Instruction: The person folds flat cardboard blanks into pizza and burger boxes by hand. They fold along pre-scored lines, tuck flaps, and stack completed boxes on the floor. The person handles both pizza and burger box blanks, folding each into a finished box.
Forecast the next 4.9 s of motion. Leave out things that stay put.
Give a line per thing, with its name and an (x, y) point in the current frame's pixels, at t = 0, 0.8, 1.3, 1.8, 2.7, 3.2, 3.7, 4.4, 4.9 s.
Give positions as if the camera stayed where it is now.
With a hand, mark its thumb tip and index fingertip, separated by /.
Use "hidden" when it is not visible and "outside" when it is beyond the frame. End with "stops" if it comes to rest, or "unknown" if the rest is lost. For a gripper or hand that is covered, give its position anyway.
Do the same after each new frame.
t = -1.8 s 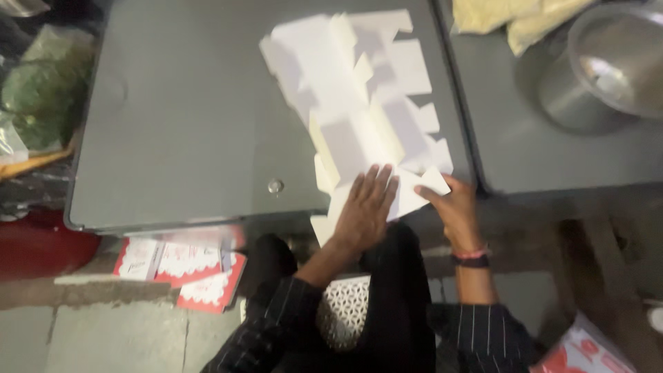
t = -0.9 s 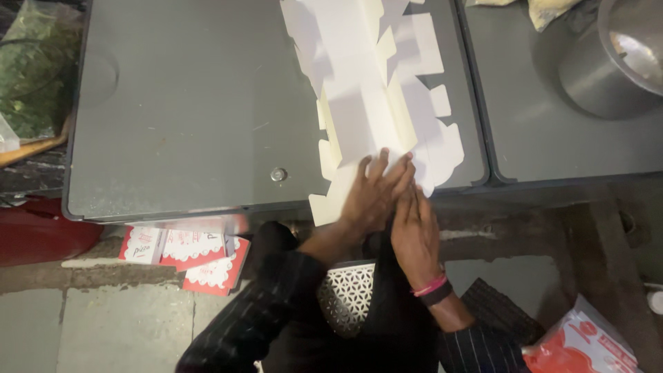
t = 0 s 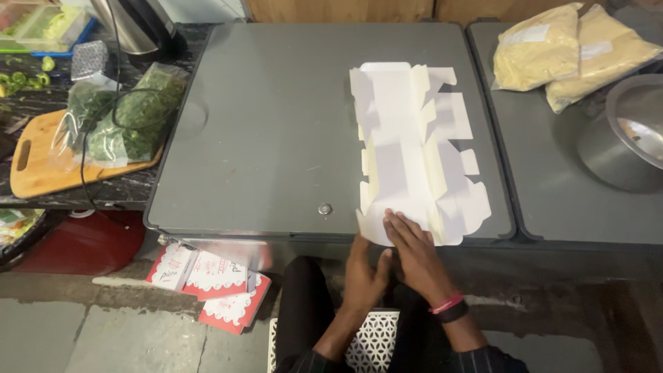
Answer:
white cardboard burger box blank: (399, 150) (399, 147) (399, 149) (413, 158) (383, 175) stops
left hand: (386, 252)/(372, 228) (387, 250)/(377, 214) (393, 253)/(376, 217) (407, 274)/(392, 228) (410, 208)/(405, 216) (410, 217)/(419, 218) (404, 231)/(404, 220) (402, 225)/(401, 222) (432, 165)/(444, 155)
right hand: (394, 251)/(386, 217) (400, 250)/(384, 218) (395, 252)/(407, 202) (404, 265)/(407, 258) (435, 227)/(441, 224) (426, 231)/(429, 232) (426, 228)/(432, 227) (418, 231)/(420, 228) (461, 181)/(468, 172)

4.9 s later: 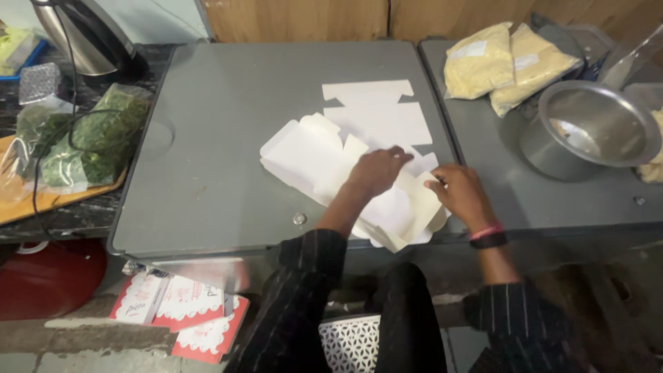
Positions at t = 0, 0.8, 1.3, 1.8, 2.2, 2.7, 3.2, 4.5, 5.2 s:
white cardboard burger box blank: (352, 178) (353, 178) (345, 181) (348, 179) (350, 180) (352, 179) (348, 183) (352, 192) (342, 214)
left hand: (397, 169)/(408, 159) (394, 178)/(396, 180) (394, 184)/(399, 180) (400, 186)/(399, 187) (395, 184)/(399, 188) (394, 186)/(400, 188) (401, 181)/(403, 182) (337, 209)/(338, 202) (340, 265)/(325, 250)
right hand: (425, 181)/(431, 173) (421, 192)/(426, 190) (422, 189)/(424, 189) (421, 193)/(424, 193) (420, 188)/(422, 190) (413, 185)/(412, 191) (430, 191)/(436, 194) (466, 190)/(468, 183) (364, 280)/(376, 267)

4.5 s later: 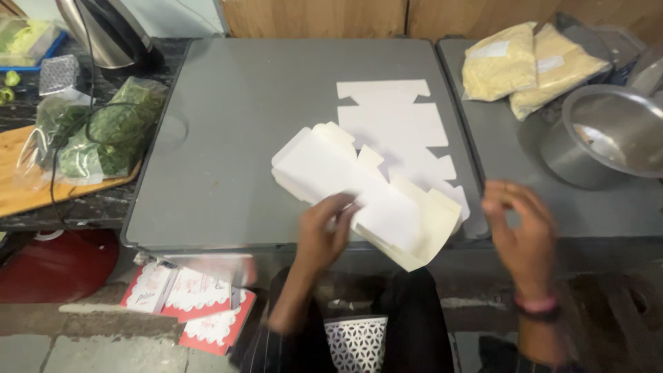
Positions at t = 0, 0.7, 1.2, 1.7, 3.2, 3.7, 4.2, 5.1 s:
white cardboard burger box blank: (365, 194) (353, 215) (386, 201) (387, 220) (427, 294) (431, 288) (422, 248) (420, 221)
left hand: (349, 211)/(350, 204) (349, 267)/(334, 251) (342, 268)/(317, 226) (300, 303)/(292, 265) (357, 279)/(338, 253) (366, 287)/(339, 260) (377, 250)/(336, 225) (400, 202)/(394, 166)
right hand: (485, 197)/(487, 190) (374, 284)/(387, 271) (408, 191)/(412, 197) (417, 257)/(419, 254) (407, 295)/(411, 290) (428, 294)/(431, 288) (461, 282)/(475, 228) (450, 224)/(419, 228)

